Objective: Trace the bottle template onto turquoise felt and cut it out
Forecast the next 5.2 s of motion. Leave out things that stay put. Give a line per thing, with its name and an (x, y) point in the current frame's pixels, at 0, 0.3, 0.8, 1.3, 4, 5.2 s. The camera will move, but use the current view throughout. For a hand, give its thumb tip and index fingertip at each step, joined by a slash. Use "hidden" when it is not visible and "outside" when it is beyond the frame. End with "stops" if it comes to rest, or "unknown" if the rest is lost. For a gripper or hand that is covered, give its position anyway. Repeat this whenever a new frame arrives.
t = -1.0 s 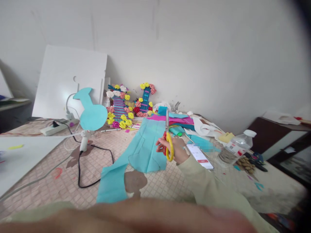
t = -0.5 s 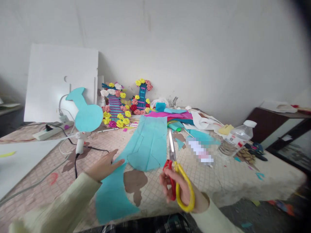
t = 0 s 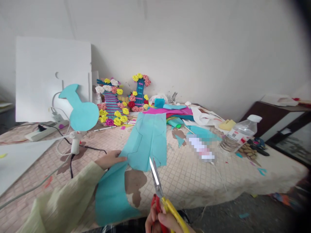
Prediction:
red and yellow scissors: (160, 196) (160, 194) (154, 200) (152, 193) (150, 196) (150, 201)
turquoise felt sheet with traced outline: (146, 144) (149, 143) (149, 148) (148, 150) (147, 151) (150, 152)
right hand: (158, 214)/(152, 224) (160, 207)/(156, 220) (155, 214)/outside (151, 204)/(152, 220) (150, 195)/(149, 223) (151, 200)/(142, 232)

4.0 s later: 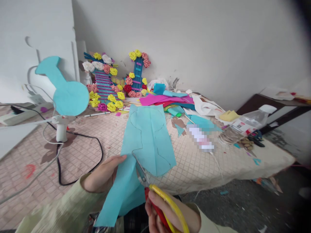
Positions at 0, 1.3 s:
left hand: (130, 157)/(133, 160) (134, 158)/(141, 160)
right hand: (149, 187)/(146, 214) (149, 192)/(139, 223)

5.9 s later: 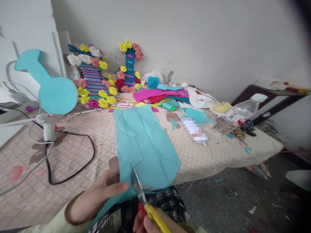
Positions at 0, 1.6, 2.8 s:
red and yellow scissors: (144, 203) (131, 195) (128, 192)
turquoise felt sheet with traced outline: (145, 149) (135, 152) (129, 151)
left hand: (132, 183)/(140, 172) (107, 194)/(102, 204) (104, 201)/(117, 194)
right hand: (143, 217)/outside (135, 195)/outside (131, 192)/(126, 230)

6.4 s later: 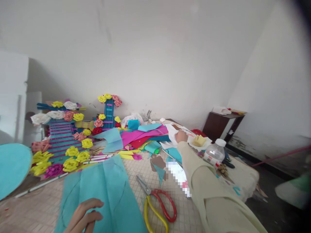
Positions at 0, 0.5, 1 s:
white fabric piece: (175, 134) (170, 132) (161, 128)

